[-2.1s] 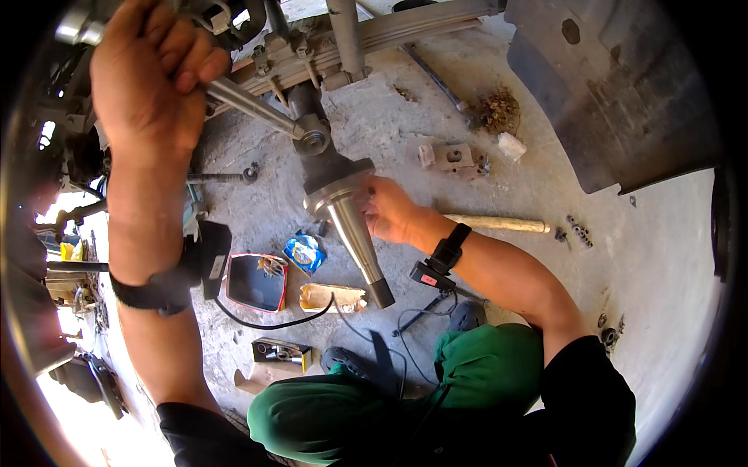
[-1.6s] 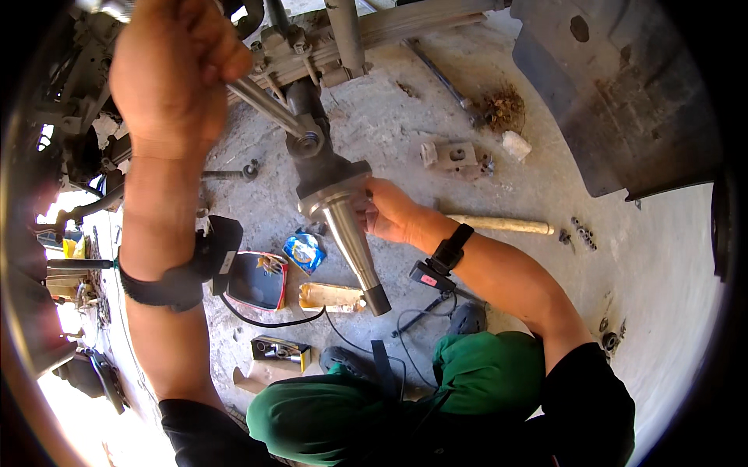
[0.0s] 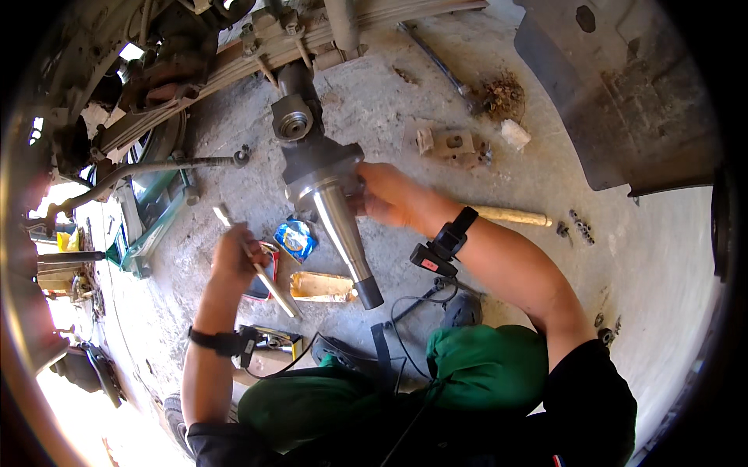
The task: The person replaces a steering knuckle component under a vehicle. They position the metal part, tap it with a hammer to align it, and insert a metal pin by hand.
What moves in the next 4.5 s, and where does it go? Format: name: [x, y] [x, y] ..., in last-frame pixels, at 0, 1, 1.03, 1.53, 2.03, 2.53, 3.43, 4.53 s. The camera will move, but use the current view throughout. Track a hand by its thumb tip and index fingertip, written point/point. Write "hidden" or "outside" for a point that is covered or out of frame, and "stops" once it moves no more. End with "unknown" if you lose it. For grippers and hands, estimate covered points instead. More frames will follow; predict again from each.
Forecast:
steering knuckle with shiny spindle: [323, 177] [325, 178] [326, 177] [341, 181] [342, 208] [362, 235] [354, 221] [331, 172]
long steel rod: [257, 267] [336, 307] [334, 306] [329, 295] stops
left hand: [246, 224]/[244, 236] [328, 268]/[332, 271] [328, 262]/[332, 266] [354, 243]/[361, 224] [347, 269]/[363, 241] [359, 263]/[366, 248] [358, 260]/[360, 256] [258, 323]/[266, 324]
right hand: [346, 166]/[333, 177] [336, 257]/[348, 261] [336, 257]/[347, 261] [356, 263]/[369, 261] [365, 280]/[372, 277] [393, 323]/[393, 307] [387, 306]/[402, 288] [363, 244]/[377, 245]

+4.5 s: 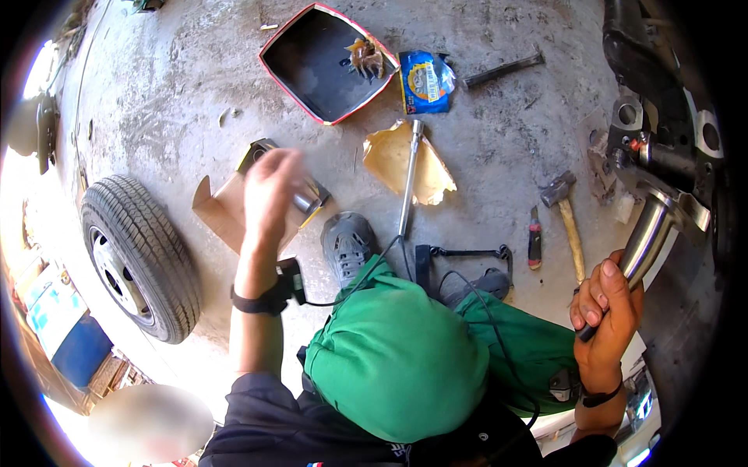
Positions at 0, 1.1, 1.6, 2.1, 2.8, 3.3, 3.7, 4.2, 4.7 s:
steering knuckle with shiny spindle: [664, 187] [656, 189] [656, 190] [653, 184] [678, 220] stops
small metal lock pin: hidden hidden hidden hidden [606, 286] hidden hidden [709, 242] hidden
left hand: [297, 153]/[305, 159] [267, 207]/[264, 203] [264, 203]/[260, 198] [272, 200]/[263, 181] [626, 230]/[632, 245] [694, 302]/[715, 249] unknown
right hand: [613, 260]/[606, 262] [590, 253]/[589, 262] [591, 255]/[590, 262] [584, 253]/[587, 258] [649, 278]/[646, 272] unknown

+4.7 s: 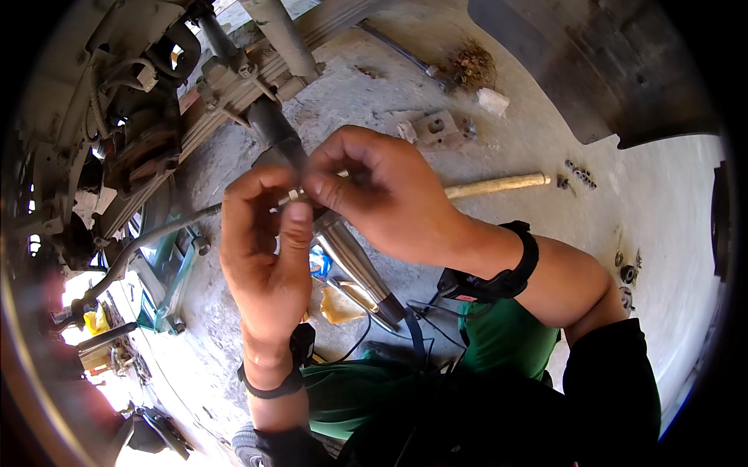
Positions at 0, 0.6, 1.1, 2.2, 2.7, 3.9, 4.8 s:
small metal lock pin: [321, 183] [325, 175] [324, 171] [331, 175] [342, 170] [329, 179] hidden
small hex nut: [294, 194] [298, 187] [297, 183] [305, 186] [318, 172] [320, 180] hidden
left hand: [291, 197]/[292, 184] [292, 189]/[291, 172] [292, 178]/[296, 163] [310, 188]/[302, 159] [316, 190]/[311, 170] [317, 190]/[311, 177] [300, 179]/[303, 168]
right hand: [312, 186]/[314, 183] [317, 180]/[316, 173] [324, 172]/[326, 166] [327, 172]/[324, 168] [331, 172]/[331, 169] [342, 173]/[339, 174] [320, 167]/[315, 200]

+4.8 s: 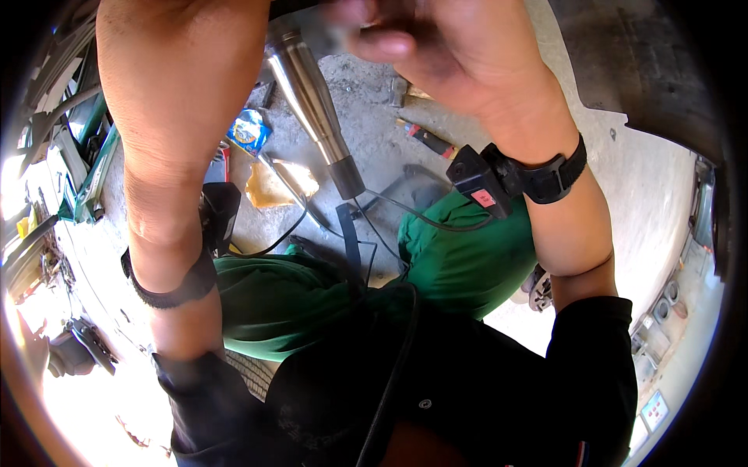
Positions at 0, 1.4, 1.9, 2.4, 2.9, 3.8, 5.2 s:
steering knuckle with shiny spindle: [286, 41] [286, 41] [286, 41] [286, 41] [286, 41] [286, 41] [271, 52]
left hand: outside outside outside outside outside outside [189, 42]/[120, 8]
right hand: outside outside outside outside outside/[283, 10] outside [290, 8]/outside

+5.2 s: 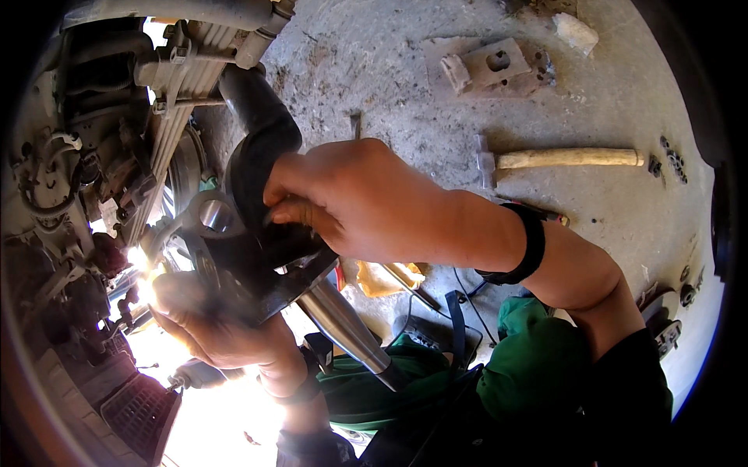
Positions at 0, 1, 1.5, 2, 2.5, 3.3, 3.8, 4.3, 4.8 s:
small metal lock pin: [271, 214] [277, 210] [271, 218] [263, 209] [255, 200] hidden hidden hidden hidden
left hand: [227, 263]/[151, 284] [200, 272]/[169, 270] [217, 268]/[180, 270] [201, 202]/[195, 185] [263, 220]/[259, 191] [301, 192]/[289, 169] [316, 156]/[312, 128] [298, 183]/[288, 164] [266, 211]/[249, 192]
right hand: [285, 220]/[285, 203] [300, 216]/[288, 195] [316, 219]/[298, 202] [317, 209]/[299, 188] [315, 212]/[303, 175] [432, 113]/[425, 92] [577, 147]/[565, 159] [592, 146]/[587, 161] [548, 155]/[558, 155]

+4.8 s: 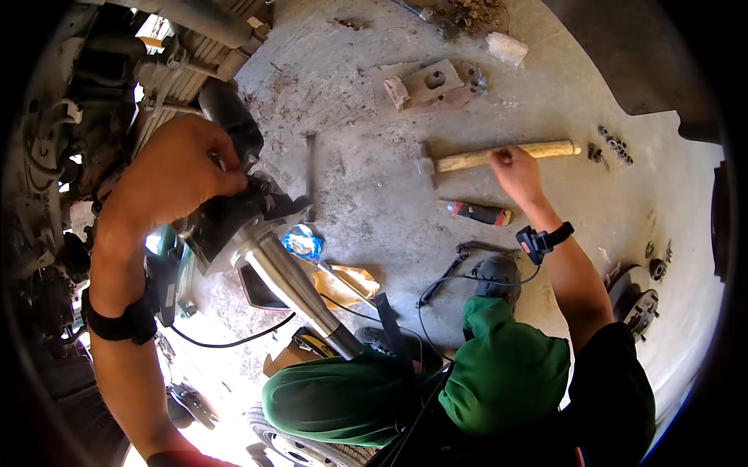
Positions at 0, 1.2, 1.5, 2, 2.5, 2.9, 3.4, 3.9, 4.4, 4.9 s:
wooden-handled hammer: [489, 156] [353, 176] [342, 177] [356, 173] [359, 162] [391, 139] [417, 137] [432, 128] [437, 142] [367, 187]
left hand: [233, 186]/[221, 171] [231, 193]/[219, 178] [229, 194]/[218, 180] [204, 128]/[214, 140] [152, 139]/[167, 154] [144, 138]/[167, 150] [144, 136]/[168, 150] [145, 139]/[165, 156] [136, 141]/[161, 153] [134, 137]/[156, 148]
right hand: [488, 158]/[497, 157] [323, 183]/[348, 202] [317, 189]/[341, 206] [334, 188]/[356, 206] [326, 178]/[342, 202] [356, 132]/[368, 150] [386, 90]/[403, 112] [408, 82]/[416, 105] [402, 109]/[404, 123] [355, 167]/[371, 178]

